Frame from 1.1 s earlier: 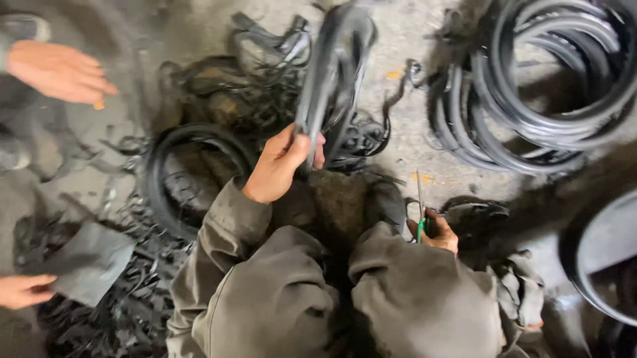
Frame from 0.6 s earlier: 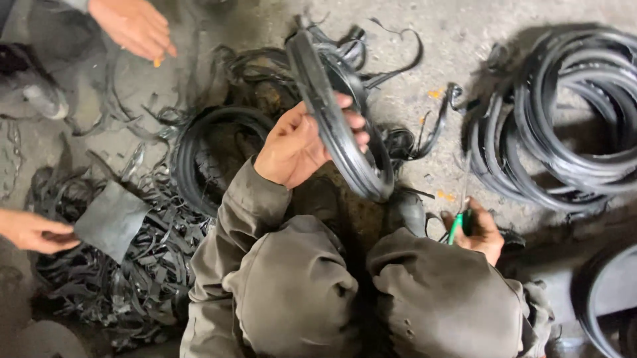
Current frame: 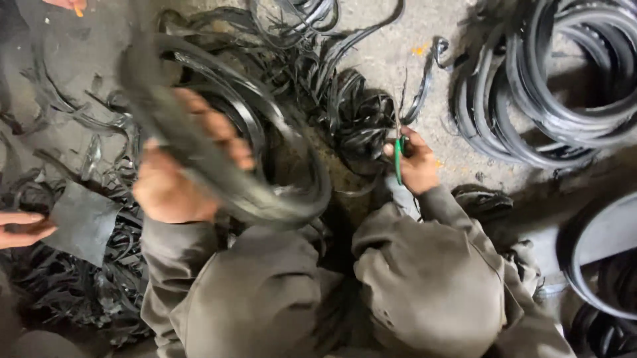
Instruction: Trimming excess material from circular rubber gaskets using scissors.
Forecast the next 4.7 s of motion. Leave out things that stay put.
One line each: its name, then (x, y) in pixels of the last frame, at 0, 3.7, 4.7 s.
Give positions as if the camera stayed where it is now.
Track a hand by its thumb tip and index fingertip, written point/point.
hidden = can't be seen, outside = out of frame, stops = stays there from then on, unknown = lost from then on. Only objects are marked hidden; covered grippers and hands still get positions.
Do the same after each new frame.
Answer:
black rubber gasket ring: (227, 129) (356, 88) (362, 110)
green-handled scissors: (398, 137) (415, 71) (436, 127)
bunch of black rubber trimmings: (333, 85) (86, 323) hidden
left hand: (152, 146)/(198, 106) (100, 321)/(68, 326) (355, 102)/(379, 94)
right hand: (389, 150)/(399, 130) (388, 99)/(408, 46) (414, 131)/(434, 88)

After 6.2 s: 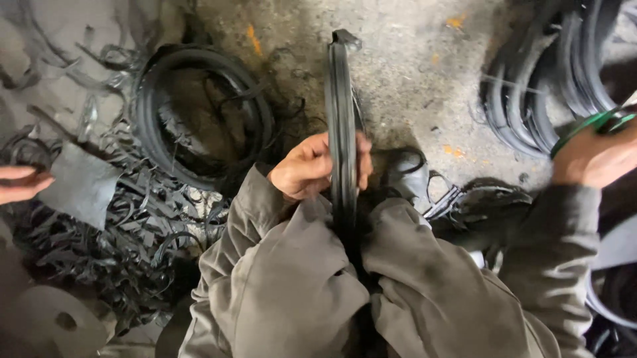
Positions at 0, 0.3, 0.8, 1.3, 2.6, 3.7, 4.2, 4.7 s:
black rubber gasket ring: (344, 134) (330, 127) (332, 129) (330, 123) (338, 126) stops
green-handled scissors: (582, 121) (494, 142) (444, 188) (424, 179) (417, 182) (416, 180) stops
left hand: (326, 167)/(363, 157) (306, 119)/(343, 90) (319, 146)/(351, 100) (321, 120)/(340, 91) (340, 138)/(366, 111) (355, 147)/(376, 126) (359, 147)/(383, 123) (366, 154)/(390, 130)
right hand: (613, 121)/(624, 121) (469, 166)/(499, 132) (433, 216)/(452, 176) (421, 207)/(431, 171) (417, 208)/(422, 173) (415, 206)/(422, 171) stops

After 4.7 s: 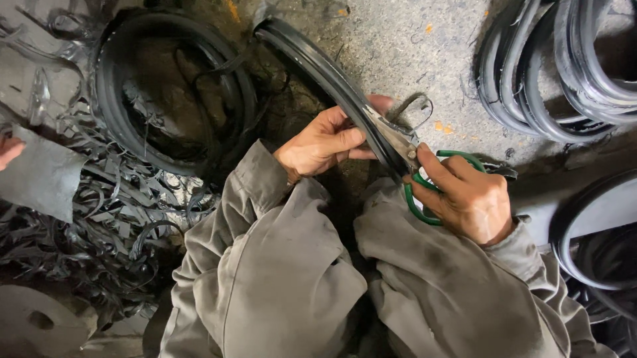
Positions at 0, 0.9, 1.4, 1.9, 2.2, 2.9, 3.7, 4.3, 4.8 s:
black rubber gasket ring: (333, 99) (335, 109) (338, 108) (340, 109) (339, 106) (344, 104) (346, 109) stops
green-handled scissors: (413, 156) (413, 160) (412, 161) (434, 145) (430, 163) (422, 160) (429, 160) (422, 152) (418, 150)
left hand: (363, 134)/(387, 105) (323, 109)/(349, 70) (338, 119)/(371, 80) (342, 119)/(372, 79) (335, 109)/(368, 66) (340, 113)/(373, 68) (361, 126)/(391, 91) (365, 133)/(394, 99) (367, 135)/(389, 103)
right hand: (410, 184)/(419, 150) (415, 187)/(421, 148) (413, 187)/(421, 149) (427, 172)/(445, 133) (431, 190)/(436, 152) (420, 186)/(428, 151) (432, 189)/(437, 149) (423, 184)/(430, 142) (422, 181)/(426, 139)

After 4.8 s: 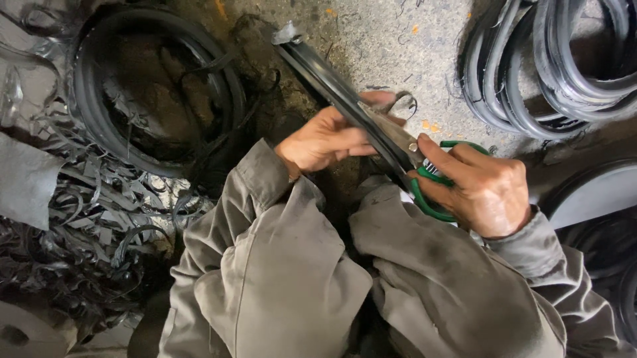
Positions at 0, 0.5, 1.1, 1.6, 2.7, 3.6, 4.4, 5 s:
black rubber gasket ring: (345, 107) (329, 90) (331, 86) (335, 86) (339, 88) (342, 90) (343, 94) (327, 80)
green-handled scissors: (414, 148) (419, 156) (415, 153) (412, 149) (411, 147) (408, 141) (409, 145) (425, 156)
left hand: (364, 133)/(385, 102) (318, 99)/(344, 64) (335, 113)/(358, 76) (345, 121)/(371, 85) (367, 131)/(388, 104) (374, 142)/(388, 133) (300, 92)/(322, 105) (309, 89)/(332, 66)
right hand: (418, 179)/(422, 137) (421, 185)/(429, 145) (415, 180)/(422, 140) (412, 175)/(420, 137) (407, 176)/(419, 136) (410, 169)/(417, 130) (413, 179)/(413, 137) (423, 187)/(430, 144)

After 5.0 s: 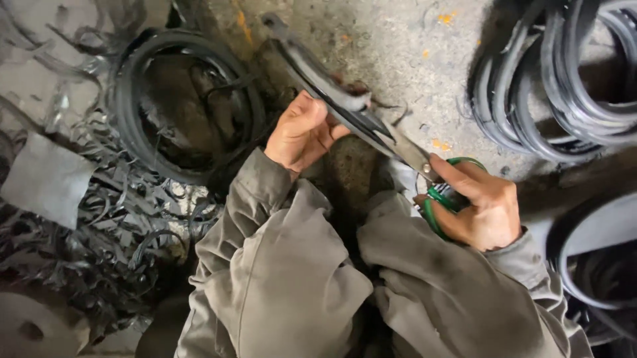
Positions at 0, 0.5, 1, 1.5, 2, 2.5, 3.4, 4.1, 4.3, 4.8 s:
black rubber gasket ring: (336, 97) (339, 100) (340, 100) (342, 103) (349, 102) (330, 102) (318, 84) (318, 85) (322, 84) (326, 82)
green-handled scissors: (427, 169) (421, 165) (417, 160) (420, 160) (419, 157) (404, 162) (398, 158) (388, 153) (388, 150) (389, 143)
left hand: (320, 105)/(341, 85) (330, 113)/(353, 88) (345, 126)/(367, 103) (351, 129)/(368, 112) (367, 136)/(377, 129) (273, 63)/(333, 65) (304, 59)/(339, 42) (303, 75)/(350, 88) (310, 78)/(350, 88) (336, 86)/(382, 100)
right hand: (425, 198)/(432, 158) (424, 192)/(429, 154) (417, 185)/(422, 148) (417, 190)/(425, 149) (418, 189)/(424, 147) (401, 188)/(411, 147) (393, 181)/(402, 147) (382, 178)/(392, 141) stops

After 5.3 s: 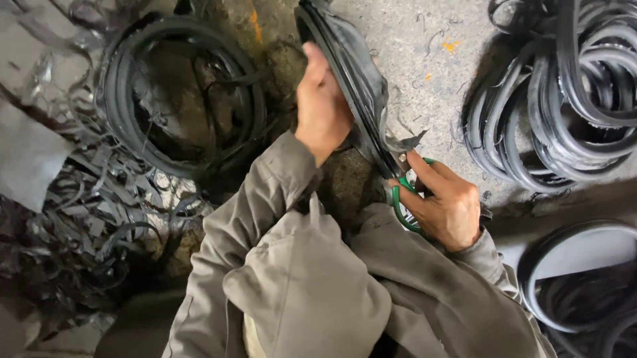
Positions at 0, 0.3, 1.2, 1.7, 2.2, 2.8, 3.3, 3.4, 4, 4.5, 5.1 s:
black rubber gasket ring: (348, 89) (349, 86) (353, 85) (352, 89) (354, 92) (370, 90) (346, 90) (345, 92) (337, 89) (335, 88) (341, 87)
green-handled scissors: (404, 164) (407, 164) (407, 171) (400, 170) (406, 174) (417, 181) (411, 180) (411, 178) (404, 177) (400, 175) (402, 170)
left hand: (307, 48)/(359, 50) (318, 58)/(353, 31) (339, 59)/(349, 43) (338, 63)/(377, 56) (352, 74)/(379, 63) (339, 41)/(390, 64) (298, 44)/(354, 50) (298, 43)/(356, 52) (315, 59)/(362, 54) (324, 75)/(336, 59) (339, 77)/(371, 72)
right hand: (392, 187)/(407, 155) (398, 186)/(415, 154) (395, 188)/(410, 162) (391, 184)/(396, 167) (392, 177)/(409, 147) (404, 193)/(414, 161) (407, 192)/(413, 161) (407, 191)/(412, 155) (398, 189)/(402, 154) (392, 186)/(399, 153) (391, 176)/(399, 145)

